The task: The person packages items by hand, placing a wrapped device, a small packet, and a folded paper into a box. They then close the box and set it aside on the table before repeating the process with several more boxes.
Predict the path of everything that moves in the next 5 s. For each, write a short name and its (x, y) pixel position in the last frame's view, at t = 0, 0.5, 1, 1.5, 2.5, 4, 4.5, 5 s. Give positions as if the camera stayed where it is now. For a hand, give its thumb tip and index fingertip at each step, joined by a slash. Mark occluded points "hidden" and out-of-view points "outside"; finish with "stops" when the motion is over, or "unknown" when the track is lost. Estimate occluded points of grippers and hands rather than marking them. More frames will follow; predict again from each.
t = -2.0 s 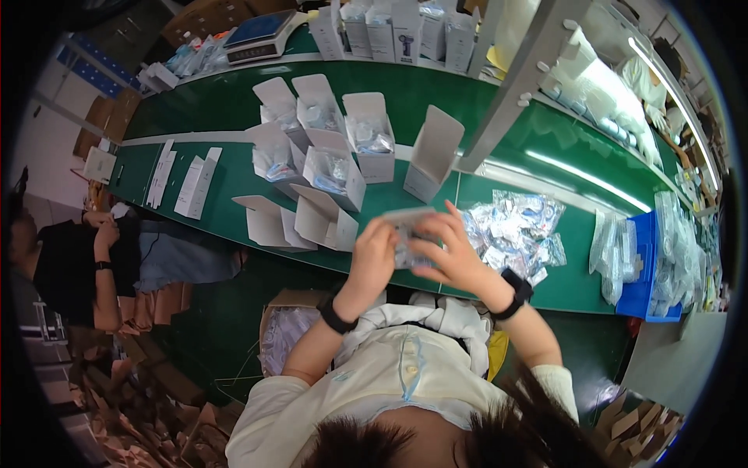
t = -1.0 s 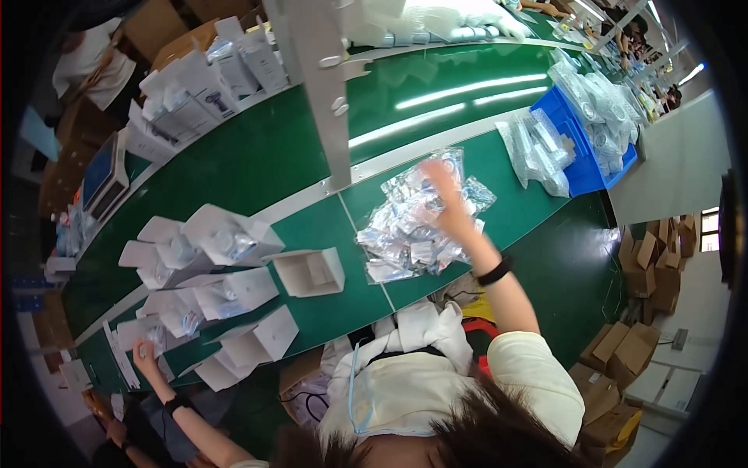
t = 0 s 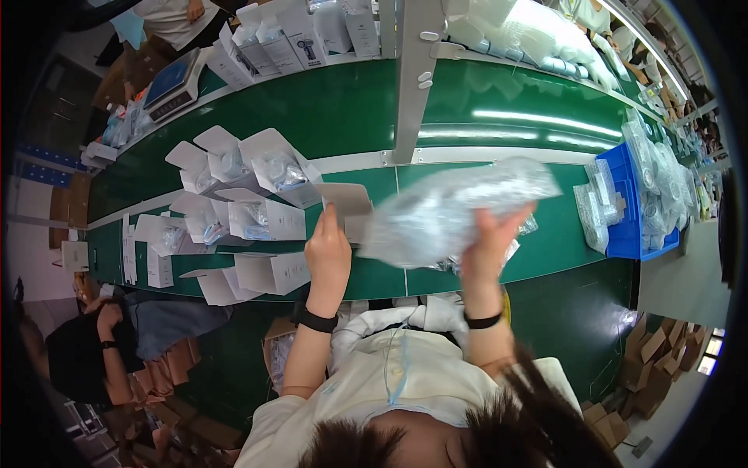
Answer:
white carton: (347, 211) (349, 220) (358, 225) (359, 225) (358, 224) (361, 198) (336, 152) (336, 152)
white carton: (272, 273) (272, 273) (272, 273) (272, 273) (272, 273) (270, 270) (325, 264) (362, 253)
bubble-wrapped device: (450, 211) (359, 223) (369, 229) (369, 229) hidden (364, 200) (340, 149) (340, 149)
small clear accessory packet: hidden hidden (496, 179) (493, 182) (349, 236) (375, 211) hidden hidden
left hand: (342, 228)/(333, 208) (345, 244)/(334, 223) (354, 240)/(344, 230) (350, 231)/(341, 231) (341, 218)/(337, 215) (292, 288)/(279, 281) (346, 286)/(333, 286) (369, 295)/(328, 275)
right hand: (474, 202)/(523, 184) (375, 239)/(370, 218) (481, 183)/(491, 164) (495, 174)/(498, 166) (354, 248)/(344, 235) (367, 232)/(371, 180) (402, 189)/(412, 157) (584, 229)/(600, 220)

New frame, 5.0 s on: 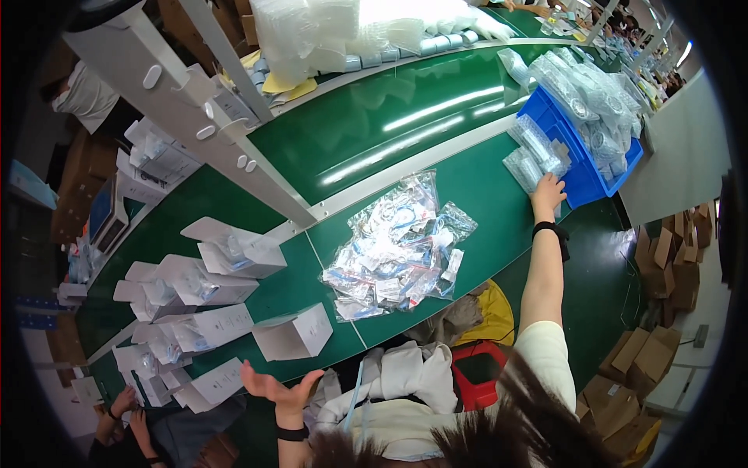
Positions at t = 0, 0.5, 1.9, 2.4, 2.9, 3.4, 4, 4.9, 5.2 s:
white carton: (293, 333) (298, 319) (255, 345) (252, 341) (250, 339) (232, 301) stops
white carton: (212, 387) (212, 387) (212, 387) (212, 387) (212, 387) (217, 386) (220, 392) (313, 285) (310, 267)
bubble-wrapped device: (528, 175) (468, 211) (276, 340) (266, 336) (257, 332) (237, 302) stops
bubble-wrapped device: (539, 144) (539, 144) (539, 144) (539, 144) (539, 144) (539, 144) (537, 146) (398, 232) (254, 313)
small clear accessory packet: hidden hidden (400, 199) (258, 351) (275, 332) (249, 308) hidden hidden hidden
left hand: (320, 366)/(264, 366) (327, 340)/(277, 308) (287, 343)/(255, 338) (255, 334)/(248, 334) (253, 326)/(246, 326) (218, 399)/(186, 411) (232, 405)/(192, 407) (339, 318)/(288, 305) (338, 315)/(291, 315)
right hand: (536, 193)/(549, 176) (469, 223)/(468, 185) (403, 199)/(405, 181) (281, 359)/(273, 356) (293, 331)/(260, 306) (279, 317)/(264, 275) (534, 175)/(552, 152) (416, 216)/(442, 177) (290, 329)/(277, 306)

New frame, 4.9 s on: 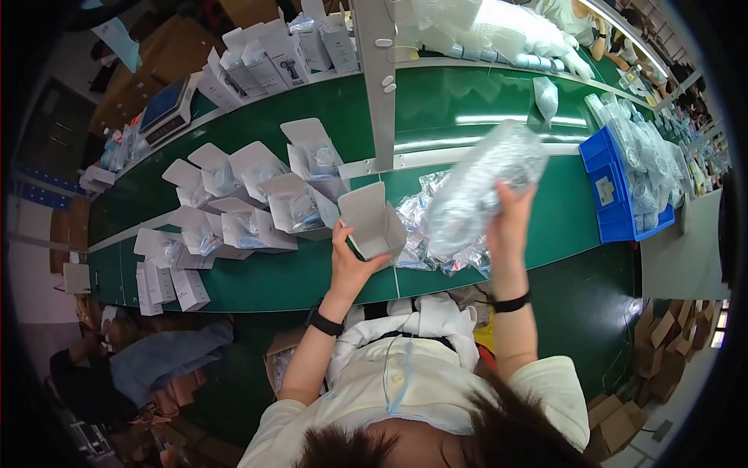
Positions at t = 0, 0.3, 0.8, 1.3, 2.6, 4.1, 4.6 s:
white carton: (373, 223) (376, 206) (367, 254) (368, 244) (274, 266) (267, 265) (267, 265)
white carton: (189, 288) (189, 288) (189, 288) (189, 288) (189, 288) (200, 269) (191, 299)
white carton: (146, 290) (146, 290) (146, 290) (146, 290) (146, 290) (157, 281) (160, 315)
bubble-wrapped device: (483, 190) (349, 208) (367, 257) (367, 257) (260, 268) stops
small clear accessory packet: hidden hidden (487, 175) (408, 236) (274, 276) hidden hidden
left hand: (389, 259)/(351, 229) (390, 255)/(349, 240) (387, 279)/(343, 253) (363, 250)/(353, 248) (250, 261)/(249, 263) (160, 285)/(151, 288) (175, 325)/(167, 326)
right hand: (499, 182)/(522, 164) (355, 246)/(360, 216) (493, 179)/(499, 169) (435, 227)/(418, 218) (383, 234)/(384, 207) (208, 286)/(212, 262) (197, 322)/(200, 296)

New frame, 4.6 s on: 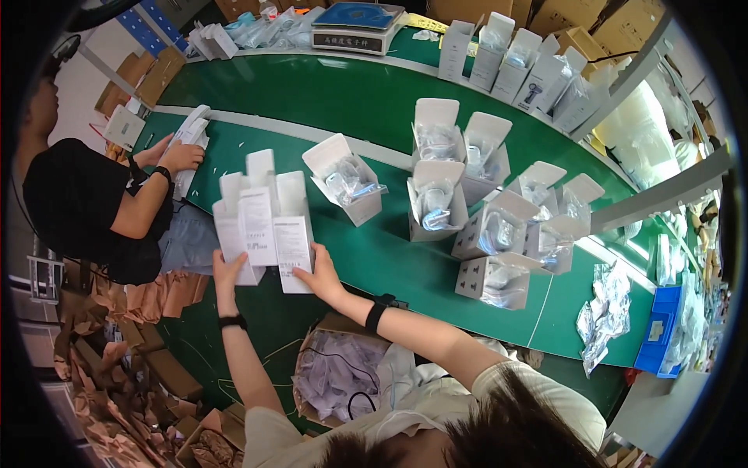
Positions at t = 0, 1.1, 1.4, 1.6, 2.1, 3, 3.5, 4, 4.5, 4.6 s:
white carton: (575, 206) (575, 206) (575, 206) (575, 206) (575, 206) (561, 216) (547, 147) (486, 87) stops
white carton: (437, 133) (437, 133) (437, 133) (437, 133) (437, 133) (437, 133) (442, 128) (393, 95) (353, 63) (353, 63)
white carton: (485, 152) (485, 152) (485, 152) (485, 152) (478, 158) (460, 102) (466, 87) stops
white carton: (534, 191) (534, 191) (534, 191) (534, 191) (534, 191) (534, 191) (534, 191) (535, 201) (571, 159) (584, 156)
white carton: (436, 202) (436, 202) (436, 202) (436, 202) (436, 202) (436, 202) (436, 202) (436, 202) (453, 198) (460, 186)
white carton: (293, 240) (588, 285) (588, 294) (599, 302) (583, 305) (583, 305) hidden hidden hidden hidden
white carton: (258, 216) (589, 284) (586, 297) stops
white carton: (234, 234) (558, 296) (551, 296) stops
bubble-wrapped device: (575, 216) (575, 216) (575, 216) (575, 216) (575, 216) (567, 217) (555, 144) (553, 111) stops
left hand: (243, 254)/(229, 248) (535, 316)/(531, 283) (525, 371)/(533, 339) (500, 169)/(511, 120) (453, 126)/(453, 120) (440, 69)/(432, 62) (414, 104)/(415, 92) (378, 69)/(383, 61) (439, 184)/(445, 174) (442, 168)/(451, 167)
right hand: (293, 272)/(311, 245) (569, 313)/(582, 300) (573, 324)/(598, 307) (594, 326)/(623, 315) (608, 345)/(625, 342) (574, 200)/(565, 175) (559, 122)/(557, 114) (537, 197)/(530, 185) (572, 143)/(574, 133) (581, 140)/(585, 130)

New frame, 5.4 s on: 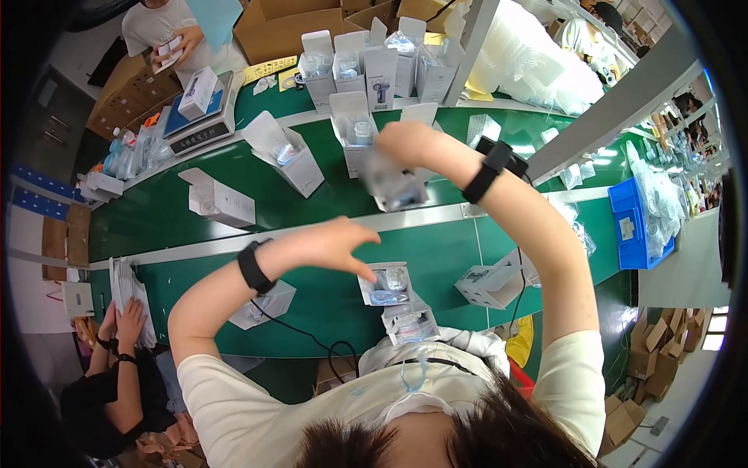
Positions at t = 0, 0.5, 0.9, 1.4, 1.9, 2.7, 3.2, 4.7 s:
white carton: (263, 304) (263, 304) (263, 304) (263, 304) (292, 269) (348, 184) stops
white carton: (394, 181) (329, 178) (329, 178) (329, 178) (329, 178) hidden hidden hidden
white carton: (410, 324) (410, 324) (416, 283) (433, 156) (424, 164) stops
white carton: (386, 284) (307, 201) (266, 198) (266, 198) (266, 198) hidden hidden hidden
white carton: hidden hidden hidden hidden hidden (542, 255) (455, 263) (401, 275)
white carton: (504, 281) (504, 281) (504, 281) (504, 281) (504, 281) (504, 281) (431, 280) (322, 306)
white carton: (477, 285) (477, 285) (477, 285) (477, 285) (477, 285) (477, 285) (383, 303) (273, 314)
bubble-wrapped device: (397, 185) (342, 165) (342, 165) (342, 165) (342, 165) hidden hidden hidden
bubble-wrapped device: (411, 326) (411, 326) (415, 283) (435, 148) (424, 157) stops
bubble-wrapped device: (482, 131) (482, 131) (482, 131) (482, 131) (482, 131) (482, 131) (482, 131) (398, 155)
left hand: (369, 266)/(372, 248) (289, 185)/(290, 179) (262, 207)/(251, 170) (255, 325)/(187, 314) (316, 284)/(260, 267) (466, 311)/(458, 259) (386, 320)/(388, 280) (411, 303)/(385, 275)
right hand: (400, 157)/(390, 152) (405, 281)/(417, 258) (427, 252)/(402, 254) (434, 118)/(419, 116) (500, 230)/(480, 213) (538, 284)/(547, 254) (464, 295)/(469, 255) (401, 144)/(429, 124)

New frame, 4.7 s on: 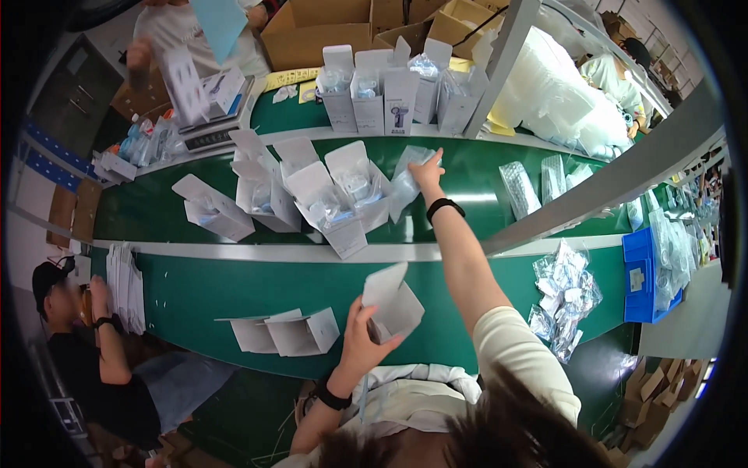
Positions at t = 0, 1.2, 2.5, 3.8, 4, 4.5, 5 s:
white carton: (393, 307) (427, 284) (423, 288) (428, 279) (427, 279) (435, 283) (369, 172)
white carton: (304, 332) (304, 332) (304, 332) (304, 332) (304, 332) (306, 327) (377, 318)
bubble-wrapped device: (407, 181) (460, 271) (424, 286) (424, 286) (424, 286) (423, 285) (361, 170)
small clear accessory packet: hidden hidden (578, 278) (437, 291) (440, 280) (440, 289) (377, 175)
left hand: (399, 338)/(374, 306) (442, 308)/(415, 286) (421, 304)/(416, 288) (419, 293)/(419, 285) (398, 311)/(398, 301) (317, 349)/(311, 344) (378, 338)/(374, 331)
right hand: (413, 170)/(444, 152) (447, 287)/(461, 266) (569, 286)/(573, 285) (441, 309)/(441, 298) (441, 295)/(444, 285) (443, 315)/(457, 268) (370, 204)/(388, 161)

